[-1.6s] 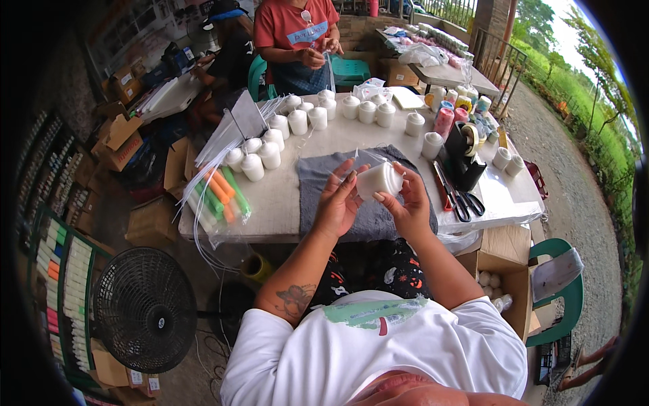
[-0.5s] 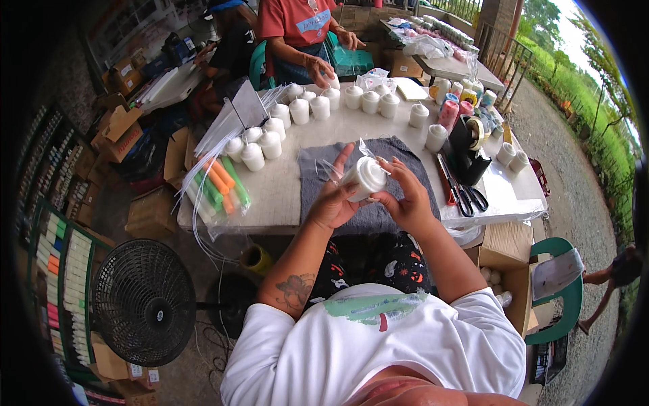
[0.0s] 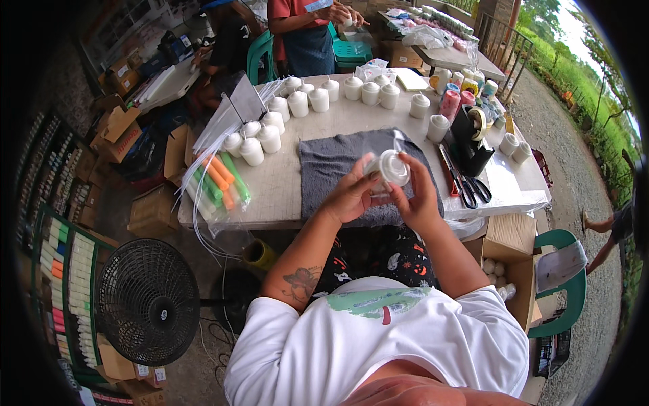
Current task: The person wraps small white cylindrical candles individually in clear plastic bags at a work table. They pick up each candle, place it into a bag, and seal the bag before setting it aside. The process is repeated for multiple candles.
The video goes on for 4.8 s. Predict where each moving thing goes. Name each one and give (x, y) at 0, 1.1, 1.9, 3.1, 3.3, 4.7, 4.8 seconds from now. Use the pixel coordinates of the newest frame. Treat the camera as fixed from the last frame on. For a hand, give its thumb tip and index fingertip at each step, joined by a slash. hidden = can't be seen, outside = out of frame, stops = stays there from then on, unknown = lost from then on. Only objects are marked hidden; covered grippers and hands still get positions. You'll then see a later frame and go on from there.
white cylindrical candle: hidden hidden hidden (406, 204) (403, 198) (424, 180) (425, 175)
left hand: (372, 176)/(368, 154) (382, 177)/(375, 179) (375, 181)/(357, 174) (378, 199)/(372, 186) (378, 196)/(374, 189) (361, 180)/(351, 169) (359, 171)/(346, 160)
right hand: (383, 190)/(398, 157) (384, 185)/(391, 156) (398, 189)/(397, 148) (395, 218)/(417, 194) (392, 210)/(414, 189) (409, 190)/(421, 162) (408, 191)/(419, 160)

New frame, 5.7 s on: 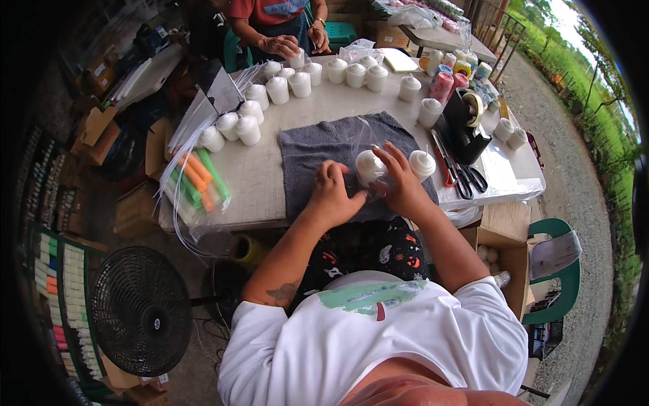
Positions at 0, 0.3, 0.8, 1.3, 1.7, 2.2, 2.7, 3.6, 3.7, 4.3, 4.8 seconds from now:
white cylindrical candle: (370, 166) (369, 165) (358, 155) (374, 164) (381, 172) (381, 162) (376, 160) (371, 156) (372, 156) (369, 143) (369, 143)
white cylindrical candle: (421, 165) (421, 165) (421, 165) (421, 165) (421, 165) (421, 165) (421, 165) (421, 165) (421, 165) (430, 189) (399, 190)
clear plastic bag: (369, 166) (370, 168) (359, 159) (373, 173) (383, 182) (381, 166) (377, 175) (376, 177) (381, 176) (378, 160) (374, 160)
left hand: (364, 195)/(343, 168) (363, 192)/(353, 184) (356, 196)/(357, 184) (372, 213)/(372, 201) (351, 141)/(357, 142) (389, 165)/(360, 140) (380, 208)/(367, 184) (382, 128)/(368, 123) (380, 131)/(379, 141) (372, 181)/(358, 157) (377, 191)/(372, 186)
right hand: (377, 185)/(375, 151) (375, 183)/(371, 151) (366, 174)/(362, 143) (371, 180)/(380, 150) (386, 190)/(385, 162) (381, 182)/(389, 157) (383, 179)/(381, 146) (390, 184)/(390, 167) (402, 197)/(403, 189) (426, 201)/(436, 169) (394, 207)/(414, 178)

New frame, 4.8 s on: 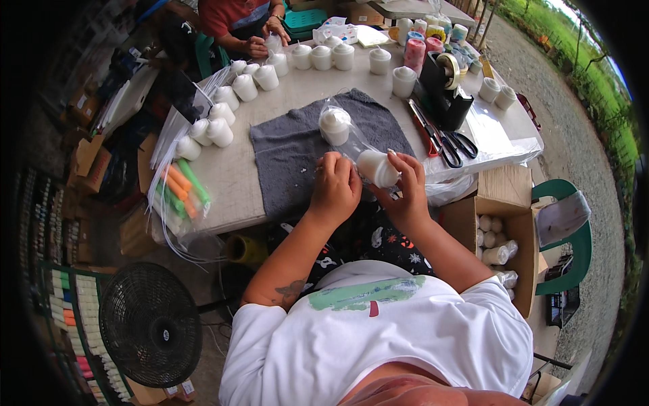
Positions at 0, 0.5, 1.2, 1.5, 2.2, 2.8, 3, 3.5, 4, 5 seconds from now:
white cylindrical candle: (377, 168) (379, 167) (372, 162) (369, 166) (363, 162) (363, 162) (363, 161) (356, 157) (355, 156) (350, 146)
left hand: (355, 172)/(348, 168) (360, 185)/(351, 155) (366, 185)/(359, 135) (369, 189)/(361, 137) (362, 182)/(353, 148) (365, 181)/(355, 146) (363, 180)/(359, 149) (357, 179)/(341, 147) (357, 186)/(337, 149) (349, 181)/(352, 174)
right hand: (375, 187)/(390, 153) (376, 184)/(384, 156) (367, 182)/(380, 146) (373, 187)/(378, 147) (367, 185)/(372, 145) (363, 186)/(367, 143) (365, 181)/(369, 147) (359, 182)/(358, 143) (360, 177)/(358, 141) (362, 167)/(347, 137)

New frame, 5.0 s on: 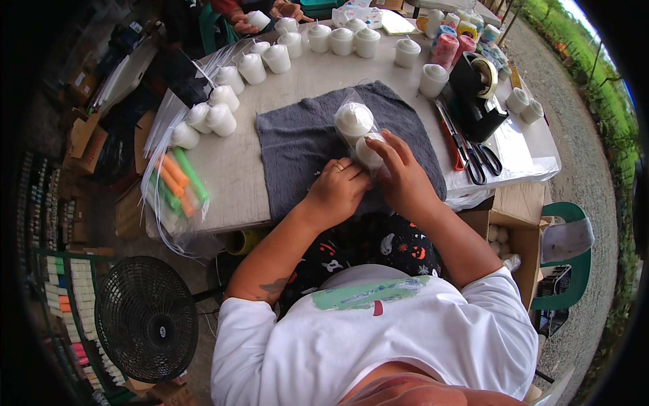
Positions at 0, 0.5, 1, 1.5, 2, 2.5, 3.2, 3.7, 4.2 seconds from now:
white cylindrical candle: (354, 122) (354, 122) (353, 164) (343, 165) (338, 168) (329, 166) (346, 138) stops
white cylindrical candle: (371, 150) (366, 152) (367, 196) (366, 195) (360, 199) (360, 192) (360, 166) (363, 171) (354, 171)
clear plastic bag: (362, 137) (359, 140) (364, 179) (363, 179) (362, 183) (355, 183) (355, 161) (354, 162) (349, 157)
left hand: (365, 187)/(369, 180) (361, 194)/(358, 191) (378, 217)/(383, 213) (379, 228)/(377, 228) (375, 242)/(370, 244) (361, 236)/(345, 240) (361, 129)/(353, 98) (366, 182)/(372, 146) (357, 206)/(353, 184)
right hand: (382, 174)/(370, 140) (370, 176)/(365, 140) (380, 217)/(367, 187) (388, 210)/(358, 178) (375, 219)/(361, 188) (368, 211)/(369, 175) (371, 189)/(380, 183) (379, 199)/(378, 192) (370, 190)/(360, 161)

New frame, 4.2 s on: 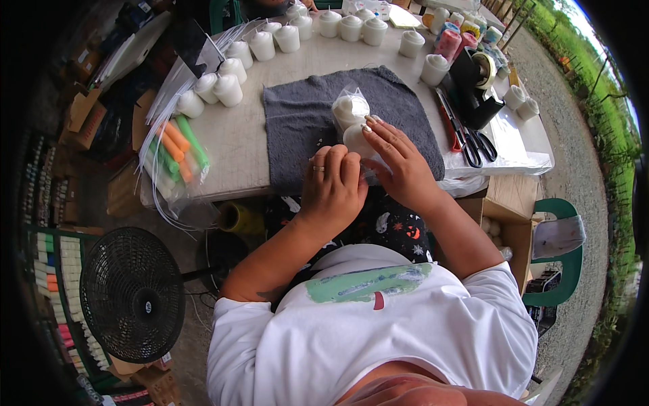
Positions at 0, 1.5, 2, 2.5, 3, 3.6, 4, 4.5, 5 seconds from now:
white cylindrical candle: (350, 112) (359, 138) (363, 140) stops
white cylindrical candle: (358, 140) (360, 107) (359, 109) (357, 115) (359, 113) (358, 118) stops
clear plastic bag: (354, 127) (359, 111) (360, 109) (357, 111) (359, 113) (359, 117) stops
left hand: (358, 177)/(357, 151) (350, 83)/(332, 99) (362, 140)/(337, 105) (360, 141)/(340, 108) (359, 141)/(356, 112) (354, 146)/(368, 123) (359, 147)/(377, 130) (353, 150)/(373, 140) (357, 150)/(373, 136)
right hand: (372, 161)/(364, 130) (380, 87)/(381, 97) (395, 88)/(381, 93) (383, 122)/(373, 112) (382, 135)/(366, 123) (440, 94)/(433, 85) (492, 88)/(483, 91) (489, 107)/(484, 109) (375, 124)/(395, 125)

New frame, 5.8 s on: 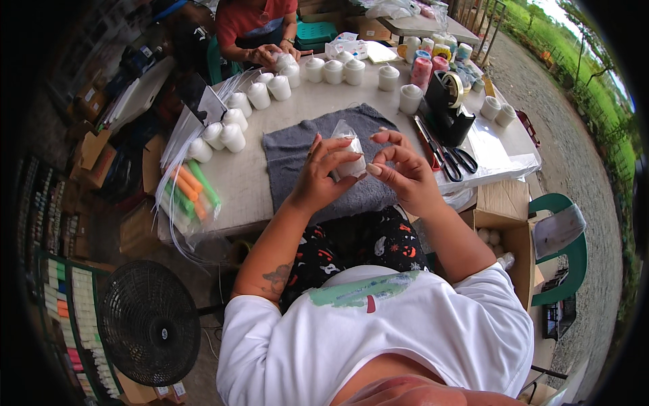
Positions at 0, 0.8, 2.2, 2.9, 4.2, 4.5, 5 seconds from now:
white cylindrical candle: hidden hidden (347, 174) (349, 172) hidden (338, 158) (340, 160)
white cylindrical candle: (348, 157) (351, 153) (345, 148) (342, 148) (352, 155) (368, 172) (371, 179)
clear plastic bag: (347, 152) (350, 150) (346, 155) (344, 154) (352, 155) (354, 164) (356, 169)
left hand: (356, 178)/(356, 158) (359, 172)/(355, 164) (356, 150)/(354, 141) (357, 156)/(324, 115) (375, 167)/(337, 124) (387, 183)/(365, 148) (379, 192)/(374, 172)
right hand: (367, 173)/(373, 164) (467, 106)/(473, 103) (359, 166)/(359, 162) (357, 129)/(359, 112) (407, 121)/(397, 127) (373, 150)/(381, 159) (388, 189)/(394, 190)

